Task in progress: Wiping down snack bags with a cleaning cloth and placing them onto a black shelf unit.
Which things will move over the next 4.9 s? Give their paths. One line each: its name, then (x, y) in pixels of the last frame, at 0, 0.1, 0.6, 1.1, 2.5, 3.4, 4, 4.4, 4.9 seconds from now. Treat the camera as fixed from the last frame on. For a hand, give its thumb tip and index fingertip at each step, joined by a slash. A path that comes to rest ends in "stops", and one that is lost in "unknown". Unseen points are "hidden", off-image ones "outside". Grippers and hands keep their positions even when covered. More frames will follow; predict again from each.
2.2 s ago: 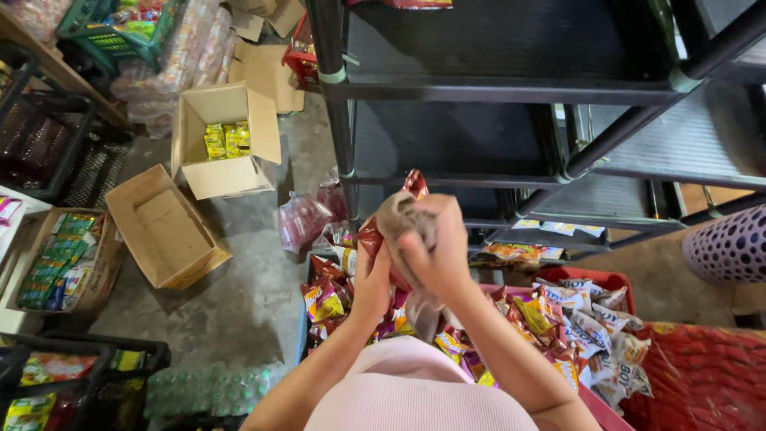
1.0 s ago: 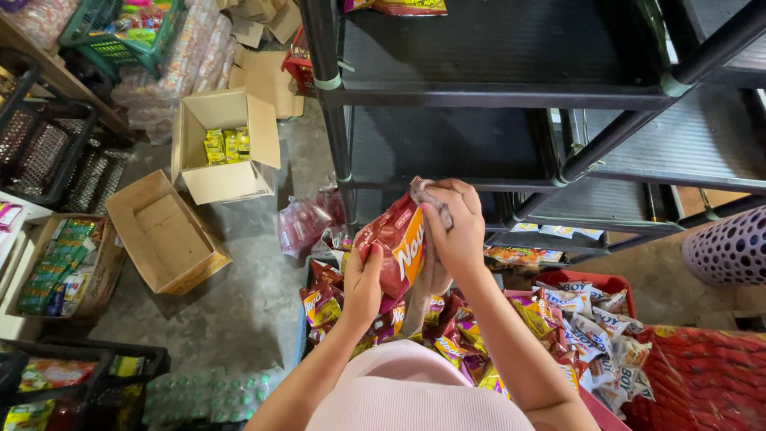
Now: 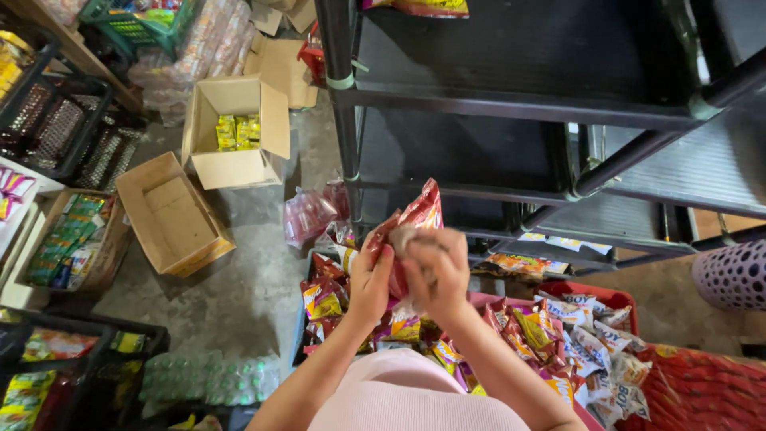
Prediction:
maroon Nova snack bag: (405, 230) (397, 238) (404, 217) (404, 219) (398, 234) (393, 251) (394, 251) (385, 260) (386, 258)
grey-brown cleaning cloth: (409, 254) (419, 252) (404, 253) (431, 252) (432, 258) (410, 244) (437, 258) (399, 248) (408, 277)
left hand: (384, 247)/(398, 232) (385, 255)/(399, 251) (378, 238)/(390, 241) (385, 231)/(396, 237) (375, 235)/(386, 242) (381, 251)/(394, 229) (369, 249)/(380, 235) (375, 255)/(391, 257) (376, 256)/(390, 260)
right hand: (403, 258)/(410, 244) (417, 238)/(422, 228) (395, 262)/(401, 247) (433, 241)/(440, 229) (432, 236)/(438, 226) (401, 244)/(404, 226) (438, 216)/(444, 205) (387, 246)/(386, 229) (402, 234)/(403, 221)

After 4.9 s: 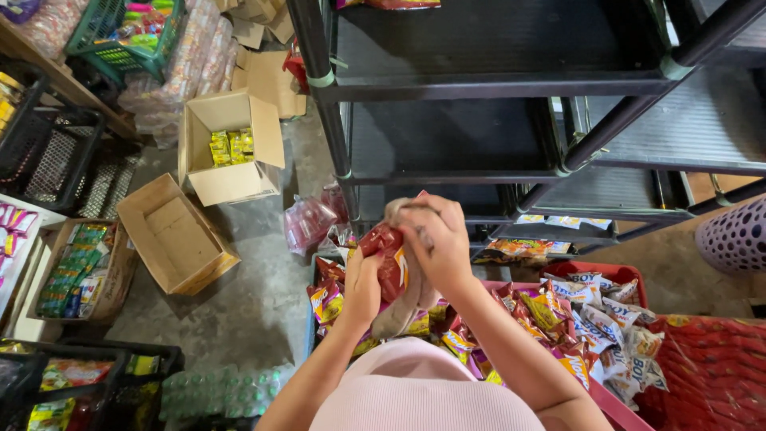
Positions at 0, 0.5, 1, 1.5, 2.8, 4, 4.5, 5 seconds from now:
maroon Nova snack bag: (387, 254) (394, 251) (377, 230) (409, 249) (400, 237) (408, 241) (402, 231) (400, 210)
grey-brown cleaning cloth: (409, 269) (434, 249) (446, 267) (455, 299) (430, 262) (450, 247) (442, 238) (441, 261)
left hand: (377, 253)/(391, 255) (377, 256)/(388, 263) (347, 256)/(355, 232) (329, 293)/(370, 239) (405, 245)/(407, 238) (393, 249)/(392, 219) (390, 240)/(384, 214) (373, 232)/(365, 210)
right hand: (400, 229)/(400, 215) (426, 212)/(430, 200) (473, 216)/(442, 205) (456, 256)/(445, 233) (420, 237)/(430, 213) (456, 205)/(465, 187) (437, 219)/(446, 202) (445, 239)/(449, 233)

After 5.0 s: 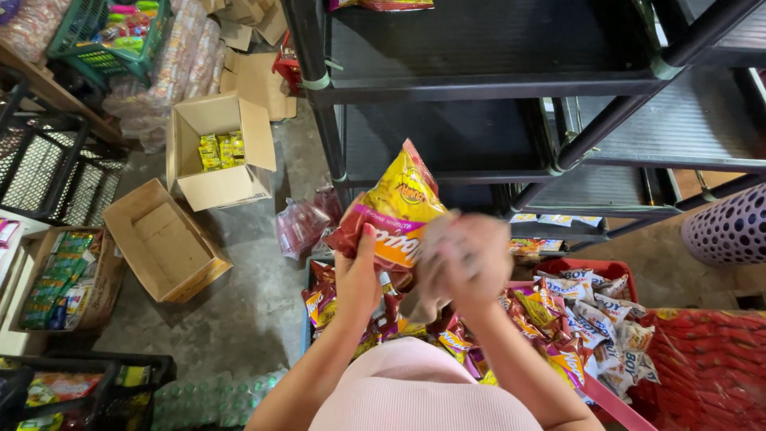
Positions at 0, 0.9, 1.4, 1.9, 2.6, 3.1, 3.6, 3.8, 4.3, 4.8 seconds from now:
maroon Nova snack bag: (395, 213) (405, 212) (395, 222) (406, 223) (406, 251) (407, 241) (409, 247) stops
grey-brown cleaning cloth: (438, 263) (417, 256) (441, 258) (435, 296) (458, 298) (422, 253) (442, 251) (458, 243) (438, 264) (461, 248)
left hand: (369, 235)/(360, 213) (384, 239)/(378, 206) (372, 245)/(366, 210) (366, 254)/(364, 209) (404, 264)/(405, 211) (407, 261)/(402, 210) (415, 270)/(407, 227) (414, 273)/(404, 231) (409, 271)/(401, 229) (406, 266)/(397, 228)
right hand: (441, 242)/(445, 235) (418, 250)/(422, 234) (455, 200)/(457, 196) (436, 260)/(433, 233) (443, 276)/(439, 261) (413, 260)/(438, 230) (441, 228)/(447, 218) (461, 210)/(469, 201) (438, 241)/(444, 229) (469, 221)/(475, 214)

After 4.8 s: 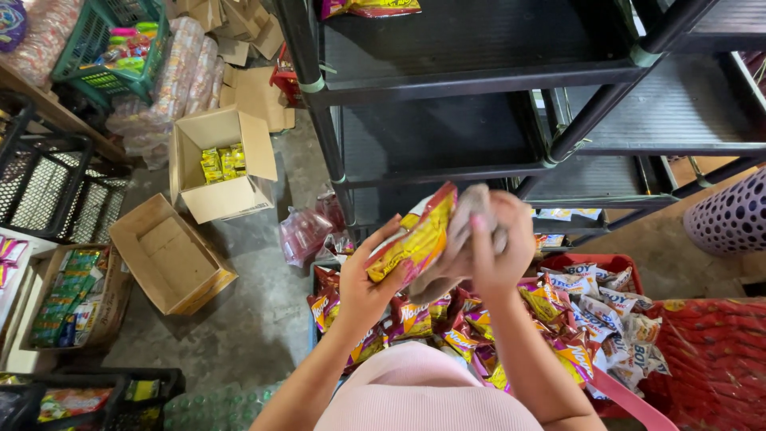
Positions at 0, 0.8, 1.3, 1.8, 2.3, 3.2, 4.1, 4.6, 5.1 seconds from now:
maroon Nova snack bag: (414, 239) (404, 239) (401, 230) (404, 214) (370, 221) (384, 243) (385, 241) (378, 224) (375, 230)
grey-brown cleaning cloth: (461, 242) (458, 262) (430, 304) (420, 287) (422, 274) (420, 247) (399, 244) (383, 256) (436, 247)
left hand: (407, 263)/(397, 225) (391, 259)/(376, 222) (378, 237)/(366, 200) (364, 226)/(329, 198) (357, 226)/(336, 196) (378, 251)/(372, 225) (388, 256)/(378, 223) (358, 234)/(355, 213) (346, 226)/(345, 210)
right hand: (467, 216)/(472, 208) (470, 209)/(468, 203) (437, 298)/(424, 260) (420, 262)/(426, 241) (414, 256)/(419, 229) (413, 225)/(415, 218) (396, 238)/(396, 231) (391, 250)/(391, 245) (437, 211)/(440, 204)

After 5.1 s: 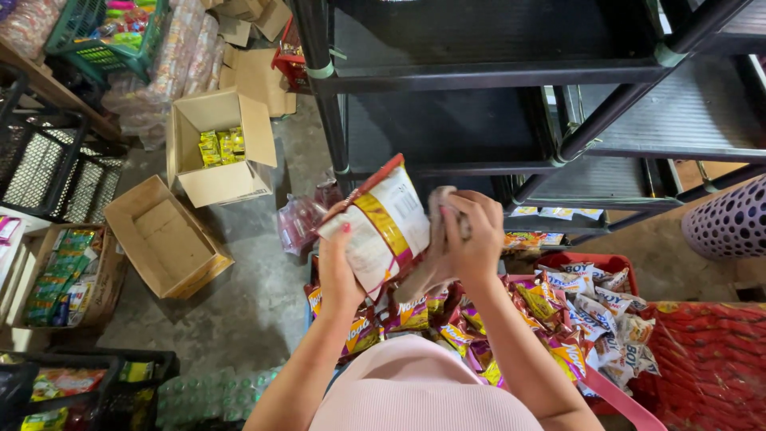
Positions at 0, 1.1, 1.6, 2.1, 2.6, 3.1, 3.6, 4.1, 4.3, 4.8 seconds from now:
maroon Nova snack bag: (378, 226) (379, 206) (364, 211) (373, 210) (362, 211) (361, 212) (378, 229) (354, 201) (371, 201) (405, 207)
grey-brown cleaning cloth: (439, 245) (378, 266) (411, 276) (376, 282) (385, 288) (428, 262) (425, 277) (407, 288) (412, 304) (459, 285)
left hand: (349, 221)/(348, 205) (340, 224)/(331, 200) (336, 228)/(325, 201) (316, 225)/(334, 198) (286, 213)/(314, 190) (279, 204)/(319, 190) (307, 216)/(344, 205) (278, 231)/(298, 197) (302, 241)/(309, 201) (324, 205)/(328, 160)
right hand: (442, 208)/(446, 202) (389, 267)/(384, 273) (413, 248)/(413, 237) (372, 272)/(367, 264) (387, 280)/(382, 277) (432, 261)/(435, 258) (431, 249)/(431, 246) (402, 291)/(398, 256) (398, 265)/(397, 264) (468, 243)/(463, 241)

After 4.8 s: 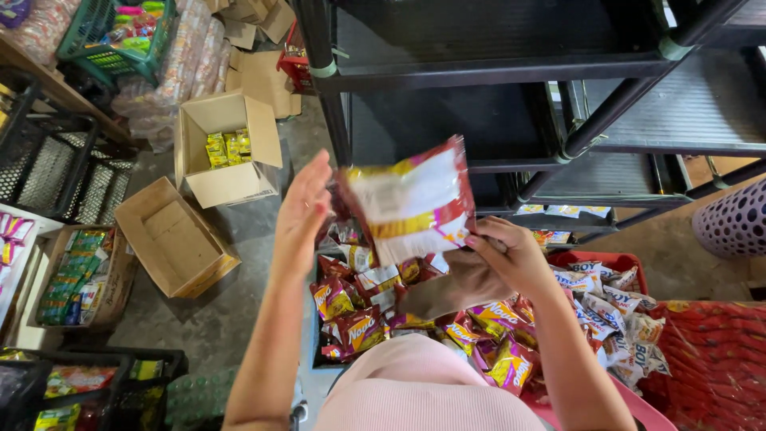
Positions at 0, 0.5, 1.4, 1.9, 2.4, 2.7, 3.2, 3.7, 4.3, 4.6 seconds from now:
maroon Nova snack bag: (407, 204) (412, 265) (417, 259) (405, 228) (403, 237) (401, 227) (399, 233) stops
grey-brown cleaning cloth: (461, 281) (485, 276) (488, 273) (406, 236) (436, 238) (403, 241) (411, 249) (448, 244) (449, 242) (408, 242)
left hand: (325, 200)/(329, 156) (386, 252)/(410, 223) (387, 223)/(403, 236) (381, 216)/(402, 198) (371, 219)/(402, 196) (368, 220)/(404, 199) (369, 220)/(405, 206) (336, 201)/(382, 220) (355, 216)/(388, 202) (362, 210)/(385, 256)
right hand: (469, 239)/(464, 237) (467, 243)/(461, 242) (478, 228)/(469, 234) (378, 254)/(395, 214) (433, 212)/(428, 197) (393, 238)/(387, 226) (404, 235)/(398, 221) (452, 207)/(444, 194) (450, 205)/(447, 187) (396, 221)/(393, 210)

